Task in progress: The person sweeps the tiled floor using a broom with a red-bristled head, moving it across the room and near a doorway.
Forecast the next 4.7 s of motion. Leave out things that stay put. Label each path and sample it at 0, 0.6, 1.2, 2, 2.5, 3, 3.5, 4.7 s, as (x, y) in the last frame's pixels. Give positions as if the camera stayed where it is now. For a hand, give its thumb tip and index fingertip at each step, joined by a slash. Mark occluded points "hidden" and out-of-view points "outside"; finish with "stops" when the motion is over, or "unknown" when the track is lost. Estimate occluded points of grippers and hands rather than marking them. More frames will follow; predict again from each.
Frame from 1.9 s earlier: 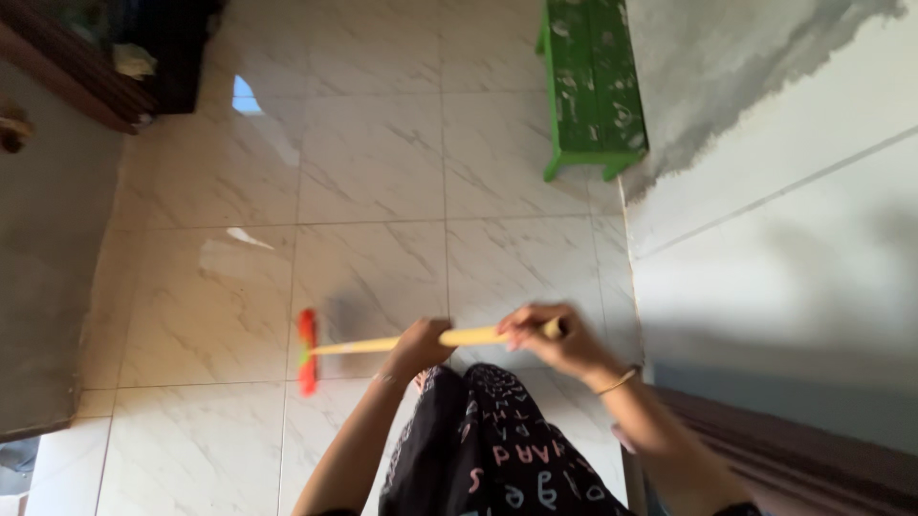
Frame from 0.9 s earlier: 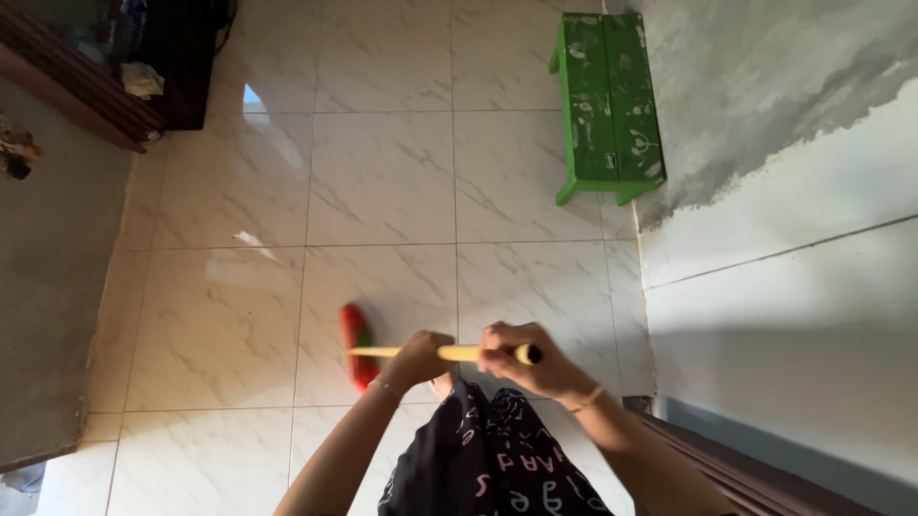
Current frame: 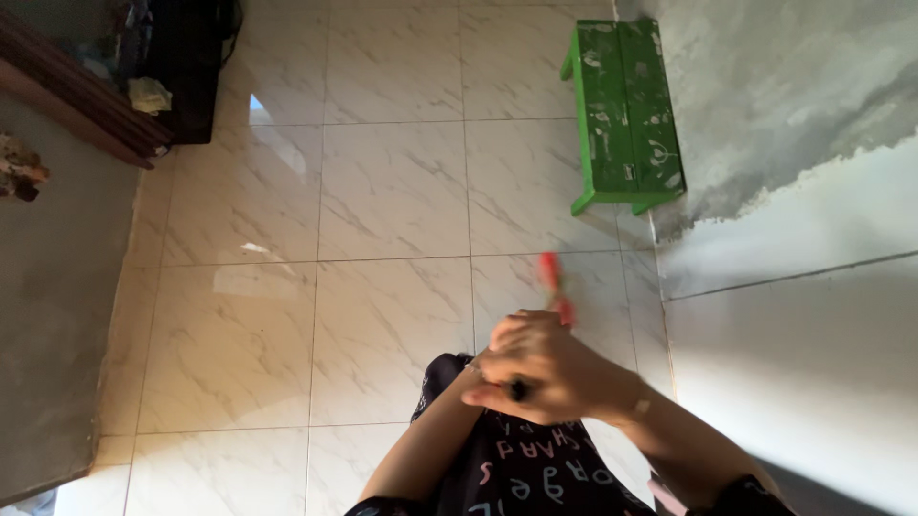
red-bristled broom with yellow handle: (551, 308) (394, 297) (607, 120) (502, 191) (612, 97) (446, 215) (539, 61) (475, 45)
left hand: (565, 353)/(566, 342) (450, 295)/(443, 294) (608, 172)/(603, 159) (533, 201)/(526, 194) (611, 146)/(606, 138) (480, 225)/(475, 220) (576, 110)/(573, 108) (519, 78)/(513, 80)
right hand: (472, 405)/(504, 389) (502, 255)/(505, 265) (572, 157)/(600, 149) (613, 116)/(622, 130) (583, 149)/(607, 140) (541, 158)/(543, 169) outside outside

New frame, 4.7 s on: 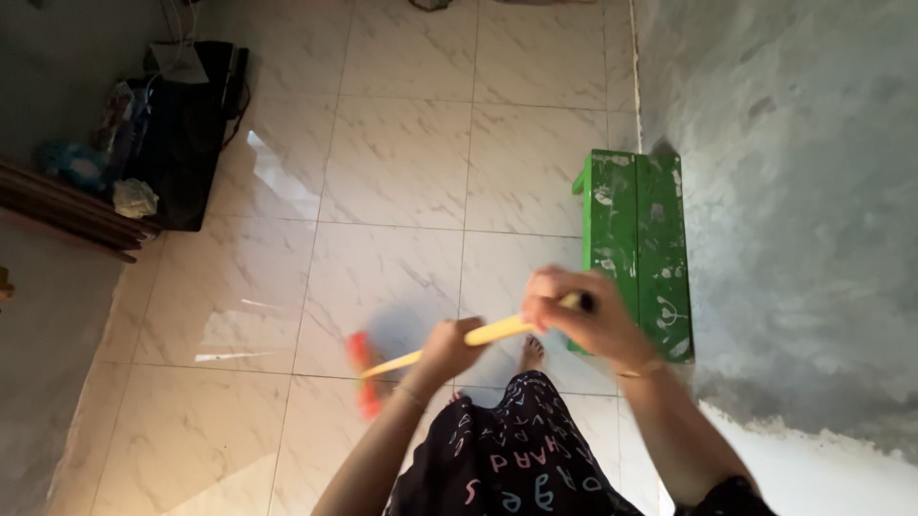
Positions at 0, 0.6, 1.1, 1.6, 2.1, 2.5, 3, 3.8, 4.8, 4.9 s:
red-bristled broom with yellow handle: (427, 354) (524, 249) (428, 324) (626, 193) (502, 232) (448, 238) (582, 103) (396, 208) (453, 115) (431, 148)
left hand: (491, 338)/(485, 335) (565, 271)/(559, 268) (473, 321)/(469, 321) (625, 229)/(614, 227) (526, 246)/(526, 238) (491, 248)/(486, 249) (587, 158)/(588, 156) (448, 217)/(447, 218) (492, 145)/(490, 147) (469, 165)/(466, 165)
right hand: (533, 308)/(545, 324) (578, 267)/(602, 264) (538, 284)/(547, 294) (596, 264)/(609, 254) (595, 187)/(612, 208) (563, 185)/(566, 202) (513, 110)/(540, 109) (492, 139)/(503, 153) (528, 14)/(547, 38) (509, 63)/(517, 80)

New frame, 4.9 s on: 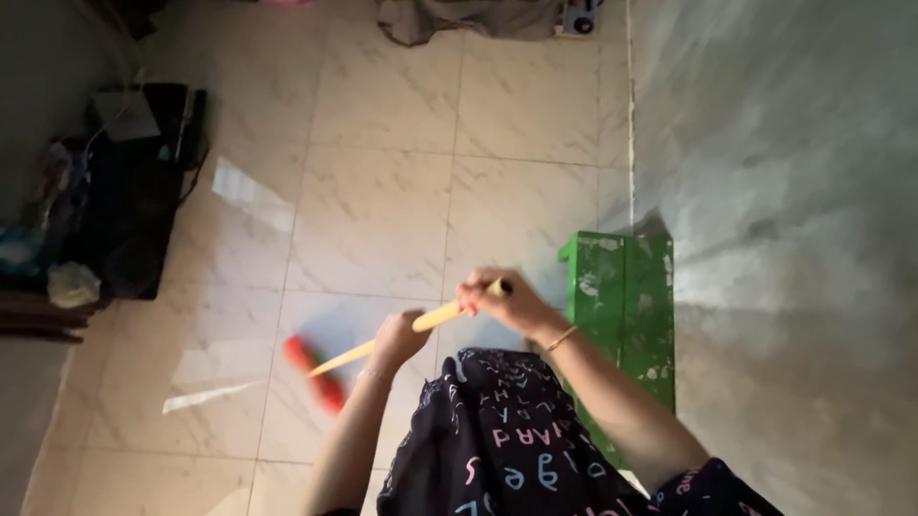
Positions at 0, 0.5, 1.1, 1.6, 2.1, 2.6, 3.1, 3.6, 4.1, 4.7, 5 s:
red-bristled broom with yellow handle: (377, 344) (523, 233) (555, 186) (523, 199) (708, 105) (572, 181) (620, 153) (663, 131) (493, 202) (677, 10) (634, 0)
left hand: (429, 322)/(427, 318) (565, 242)/(556, 241) (579, 214)/(572, 214) (556, 213)/(551, 207) (696, 153)/(682, 151) (585, 205)/(581, 206) (641, 182)/(637, 178) (666, 173)/(654, 181) (527, 216)/(522, 221) (666, 86)/(660, 86) (640, 81)/(630, 86)
right hand: (461, 293)/(471, 310) (653, 159)/(668, 189) (657, 147)/(680, 164) (664, 135)/(660, 156) (641, 169)/(646, 173) (684, 118)/(700, 143) (785, 84)/(817, 108) (704, 172)/(735, 169) (619, 130)/(631, 149) outside/(675, 9) outside

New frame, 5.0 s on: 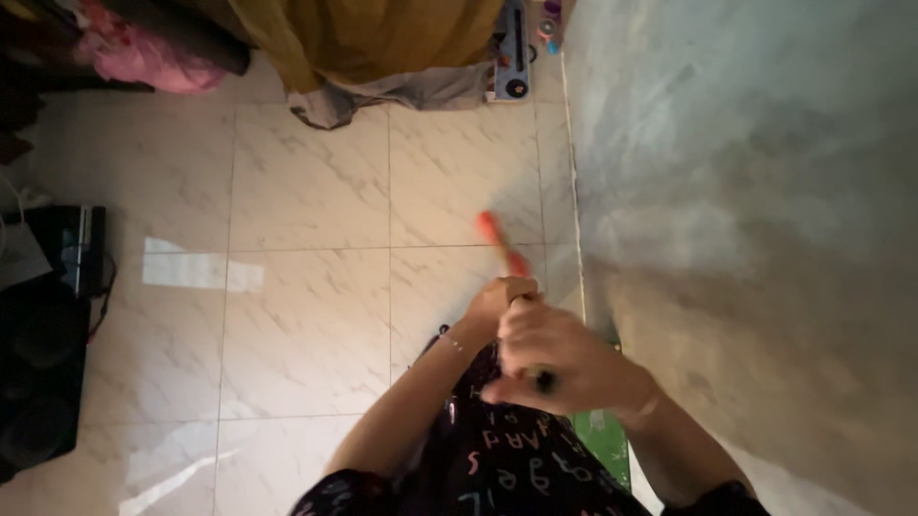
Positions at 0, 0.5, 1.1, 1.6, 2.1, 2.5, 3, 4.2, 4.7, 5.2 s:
red-bristled broom with yellow handle: (509, 272) (363, 333) (546, 114) (467, 181) (490, 176) (594, 90) (465, 224) (365, 202) (322, 200) outside
left hand: (540, 304)/(530, 305) (423, 318)/(414, 319) (587, 162)/(579, 158) (496, 191)/(496, 194) (528, 172)/(520, 173) (603, 142)/(595, 140) (491, 230)/(486, 229) (411, 201)/(409, 201) (369, 185)/(367, 183) (410, 38)/(404, 35)
right hand: (487, 405)/(526, 387) (458, 276)/(468, 289) (539, 158)/(571, 139) (533, 100)/(554, 102) (595, 64)/(608, 71) (573, 166)/(595, 137) (545, 154)/(555, 162) (395, 110)/(418, 116) (362, 75)/(372, 86) (330, 30)/(339, 1)

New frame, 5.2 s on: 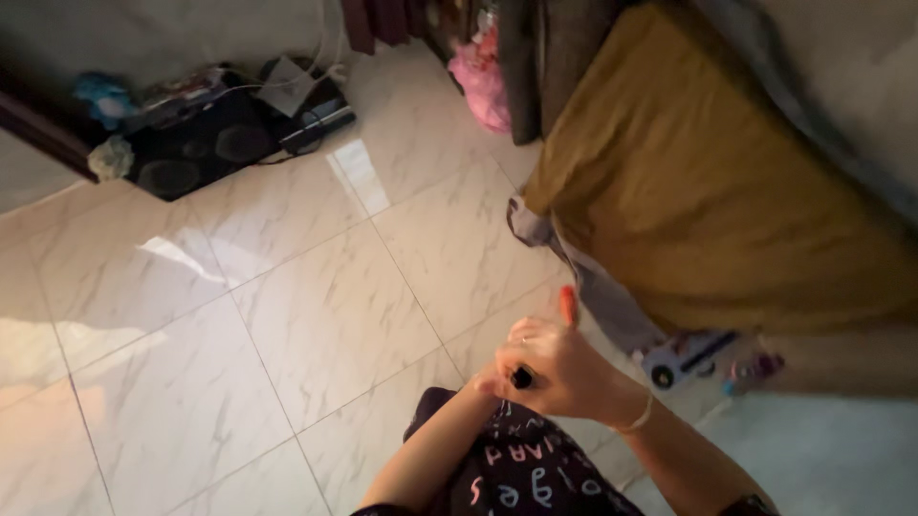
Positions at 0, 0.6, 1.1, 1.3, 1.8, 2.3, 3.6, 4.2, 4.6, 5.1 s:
red-bristled broom with yellow handle: (564, 318) (392, 343) (580, 317) (577, 286) (376, 303) (461, 188) (372, 152) (329, 136) (306, 154) outside
left hand: (578, 356)/(579, 347) (433, 349)/(433, 346) (595, 324)/(594, 313) (590, 327)/(592, 316) (424, 312)/(419, 312) (502, 226)/(503, 210) (428, 198)/(428, 189) (380, 174)/(383, 169) (359, 180)/(356, 184) (498, 48)/(497, 39)
right hand: (480, 383)/(512, 373) (491, 359)/(500, 364) (622, 345)/(635, 333) (518, 347)/(551, 333) (462, 322)/(473, 320) (501, 110)/(529, 135) (343, 96)/(381, 105) (343, 78)/(368, 84) (379, 99)/(382, 105) outside

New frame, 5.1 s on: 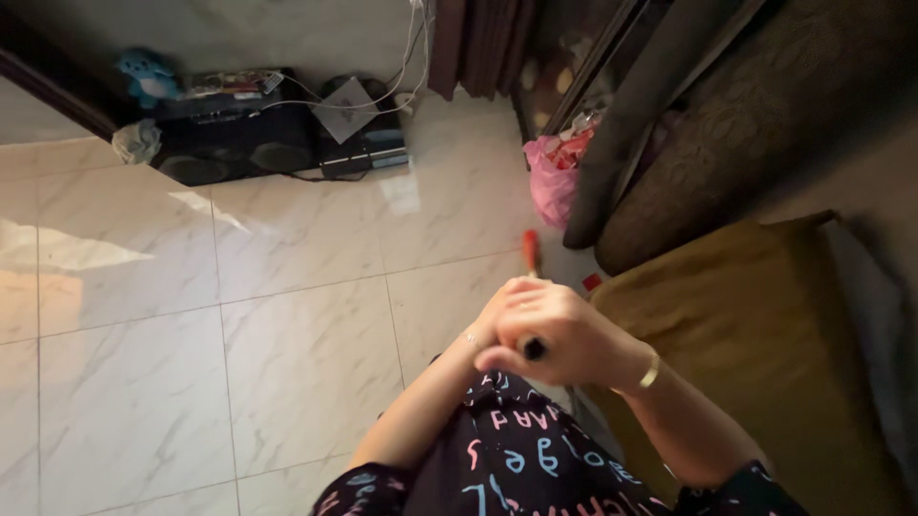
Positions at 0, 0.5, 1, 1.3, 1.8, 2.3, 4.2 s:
red-bristled broom with yellow handle: (532, 272) (412, 293) (435, 270) (501, 244) (327, 255) (283, 222) (265, 38)
left hand: (566, 316)/(568, 300) (448, 300)/(447, 294) (487, 278)/(486, 267) (532, 302)/(545, 287) (388, 263)/(394, 255) (361, 230)/(355, 229) (294, 73)/(290, 71)
right hand: (477, 371)/(518, 352) (476, 302)/(493, 305) (555, 267)/(561, 279) (432, 314)/(480, 303) (372, 217)/(387, 233) (329, 177)/(352, 193) (170, 28)/(195, 16)

